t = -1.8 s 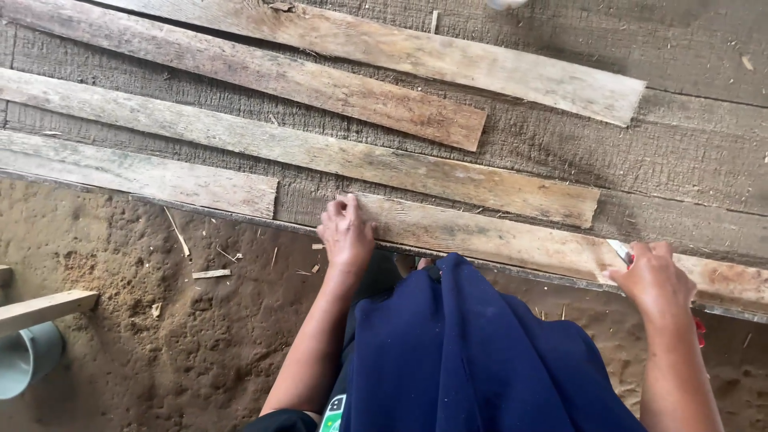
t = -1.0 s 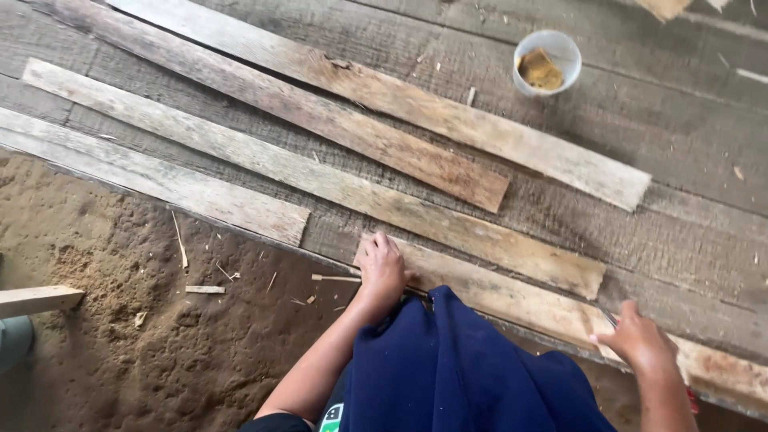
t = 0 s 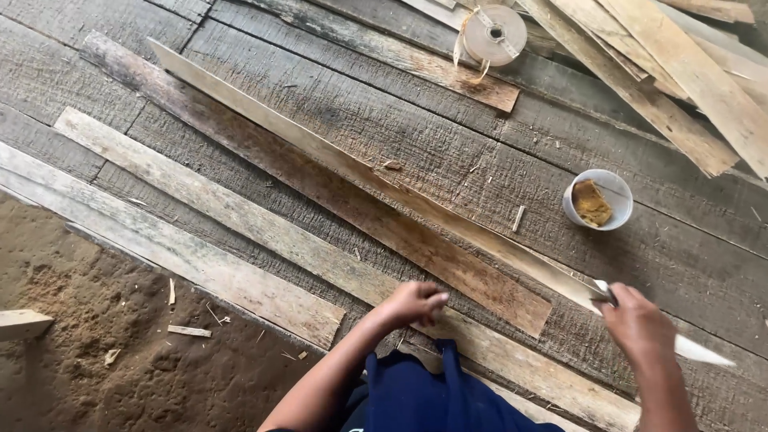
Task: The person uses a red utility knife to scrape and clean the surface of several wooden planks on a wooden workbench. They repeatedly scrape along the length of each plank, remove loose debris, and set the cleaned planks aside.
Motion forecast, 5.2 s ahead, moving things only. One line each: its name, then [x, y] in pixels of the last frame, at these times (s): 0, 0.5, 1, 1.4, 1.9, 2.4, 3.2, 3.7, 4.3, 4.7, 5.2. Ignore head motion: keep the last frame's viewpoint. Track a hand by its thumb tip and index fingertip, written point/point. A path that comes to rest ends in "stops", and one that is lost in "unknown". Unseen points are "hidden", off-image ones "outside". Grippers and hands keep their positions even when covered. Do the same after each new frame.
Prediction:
red utility knife: [610, 296] [607, 370] [689, 350] [634, 330] [605, 295] [618, 277] [651, 225] [650, 216] [656, 222] [662, 224] [668, 219]
pale wood strip with notched edge: [408, 196] [446, 175] outside outside [767, 253] [766, 238] outside outside outside outside outside
left hand: [448, 300]/[443, 296] [484, 245]/[479, 222] [588, 319]/[615, 270] [511, 284]/[488, 225] [540, 175]/[525, 160] [524, 148]/[518, 140] [520, 175]/[522, 155] [510, 183]/[521, 166] [508, 184]/[522, 170] stops
right hand: [598, 306]/[608, 304] [582, 369]/[580, 361] [678, 301]/[684, 304] [666, 298]/[648, 301] [620, 237]/[628, 239] [650, 233]/[646, 242] [680, 199]/[694, 205] [679, 189]/[683, 192] [675, 193]/[679, 199] [679, 192]/[674, 199] [689, 187]/[690, 193]

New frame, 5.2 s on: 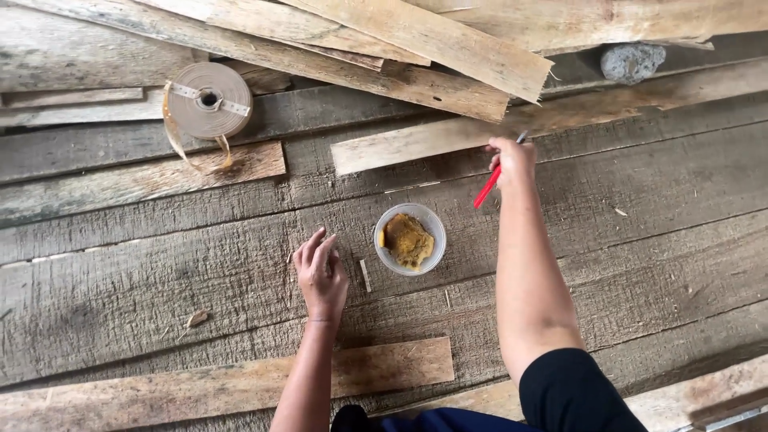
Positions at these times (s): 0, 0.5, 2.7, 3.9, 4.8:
red utility knife: [494, 179] [466, 339] hidden [474, 376] [494, 192]
pale wood strip with notched edge: [582, 109] [525, 247] [551, 281] stops
dark brown mottled wood strip: [180, 394] [180, 394] [372, 377] [447, 343] [550, 140]
left hand: [334, 255]/[337, 238] [271, 328]/[270, 311] [401, 375]/[399, 380] [398, 368]/[408, 360] [339, 341]/[343, 331]
right hand: [491, 140]/[496, 144] [455, 285]/[465, 304] unknown

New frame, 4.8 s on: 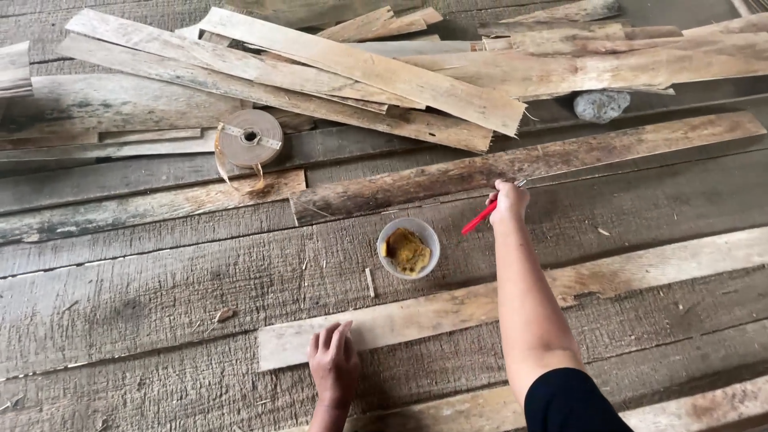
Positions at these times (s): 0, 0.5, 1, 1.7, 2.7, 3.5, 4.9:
red utility knife: [487, 211] [485, 207] [456, 208] [387, 201] [459, 195] [481, 214] [473, 206]
dark brown mottled wood strip: [528, 163] [534, 147] [529, 145] [520, 146] [569, 142] [552, 143] [552, 136]
left hand: [346, 332]/[350, 323] [345, 329]/[351, 320] [347, 330]/[352, 319] [346, 333]/[349, 319] [345, 333]/[349, 324] [348, 238]/[344, 221] [371, 182]/[369, 174]
right hand: [498, 183]/[501, 183] [489, 174]/[519, 170] [401, 189]/[403, 172] [335, 199]/[339, 174] [467, 173]/[471, 172] [475, 178]/[492, 176] [481, 171]/[514, 170]

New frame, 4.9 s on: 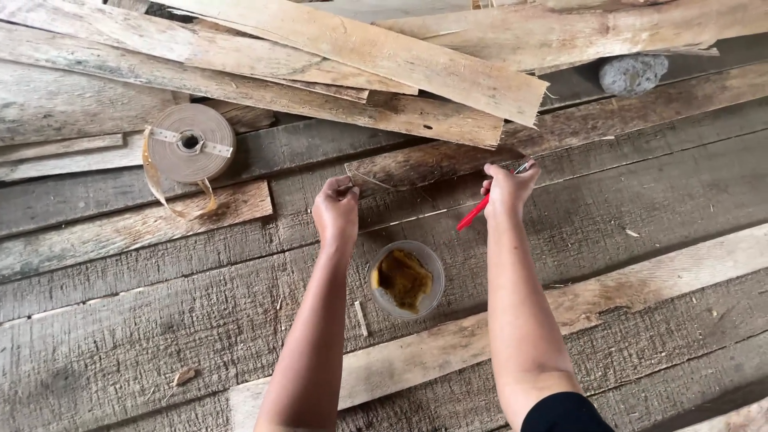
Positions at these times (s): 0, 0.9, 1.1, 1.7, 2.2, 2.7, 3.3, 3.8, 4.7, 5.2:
red utility knife: [480, 208] [494, 212] [494, 212] [495, 214] [500, 211] [522, 236] [508, 181] [468, 331] outside outside
dark brown mottled wood strip: [582, 124] [589, 122] [589, 123] [583, 122] [581, 121] [596, 122] [586, 124] [612, 184] [658, 322] [680, 333]
left hand: [356, 194]/[352, 182] [354, 190]/[347, 176] [354, 193]/[347, 177] [356, 199]/[347, 177] [362, 201]/[347, 173] [341, 234]/[336, 207] [368, 189]/[348, 167] [392, 259]/[385, 242] outside/[442, 418] outside/[452, 431]
right hand: [489, 167]/[528, 162] [500, 170]/[516, 163] [500, 169]/[516, 163] [494, 168]/[512, 163] [491, 166]/[501, 168] [505, 186]/[511, 177] [493, 186]/[509, 162] [430, 301]/[440, 275] outside/[500, 401] outside

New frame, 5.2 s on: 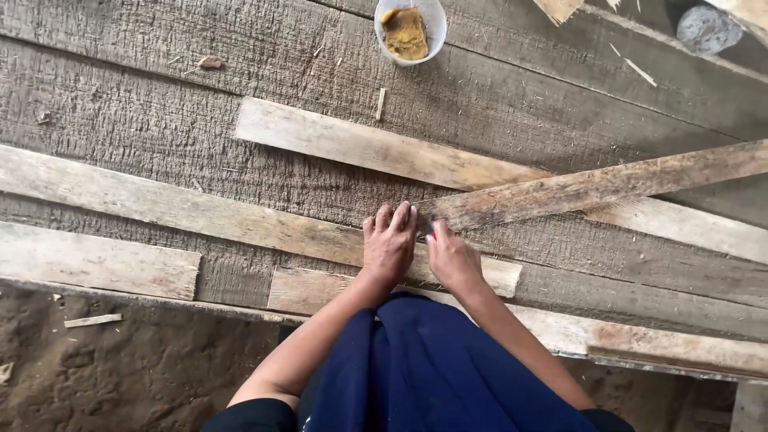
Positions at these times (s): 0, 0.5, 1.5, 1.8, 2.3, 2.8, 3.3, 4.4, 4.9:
red utility knife: [432, 228] [425, 216] [423, 231] [426, 235] [437, 234] [424, 215] [423, 221] [427, 211] [425, 211]
dark brown mottled wood strip: [636, 179] [622, 182] [607, 178] [607, 178] [616, 179] [612, 179] [607, 178] stops
right hand: [432, 236]/[434, 229] [425, 220]/[432, 221] [430, 230]/[436, 222] [433, 245]/[439, 243] [436, 245]/[443, 244] [427, 221]/[430, 219] [430, 228]/[434, 224] [431, 220]/[433, 221] [425, 218]/[432, 219]

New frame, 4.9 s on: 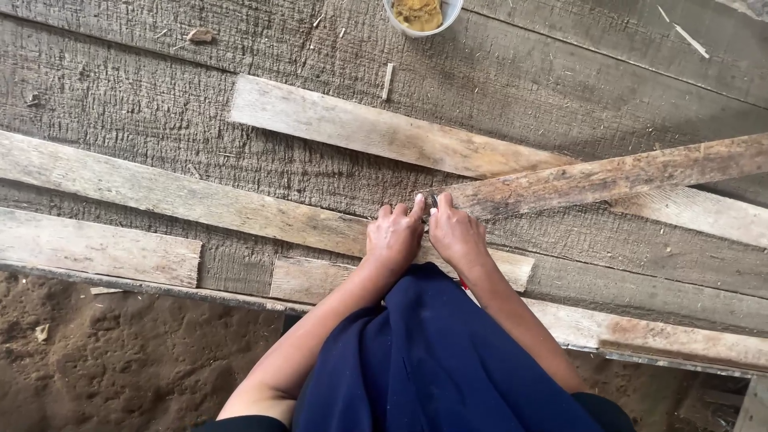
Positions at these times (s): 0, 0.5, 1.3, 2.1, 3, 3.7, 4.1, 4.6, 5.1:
red utility knife: [433, 204] [433, 205] [435, 230] [433, 204] [436, 228] [467, 206] [483, 176] [473, 162] [500, 218]
dark brown mottled wood strip: [638, 172] [635, 174] [636, 176] [648, 173] [639, 175] [670, 180] [692, 172] [693, 158] [724, 138]
left hand: [420, 227]/[422, 200] [420, 227]/[421, 200] [421, 226]/[419, 197] [419, 226]/[420, 197] [417, 225]/[416, 196] [414, 215]/[412, 193] [444, 190]/[444, 183] [442, 169]/[437, 173] [435, 175]/[434, 184]
right hand: [433, 212]/[441, 212] [435, 212]/[441, 211] [445, 246]/[448, 236] [437, 215]/[442, 210] [440, 233]/[445, 226] [456, 215]/[454, 188] [471, 202]/[473, 190] [462, 169]/[464, 152] [499, 183]/[516, 188]

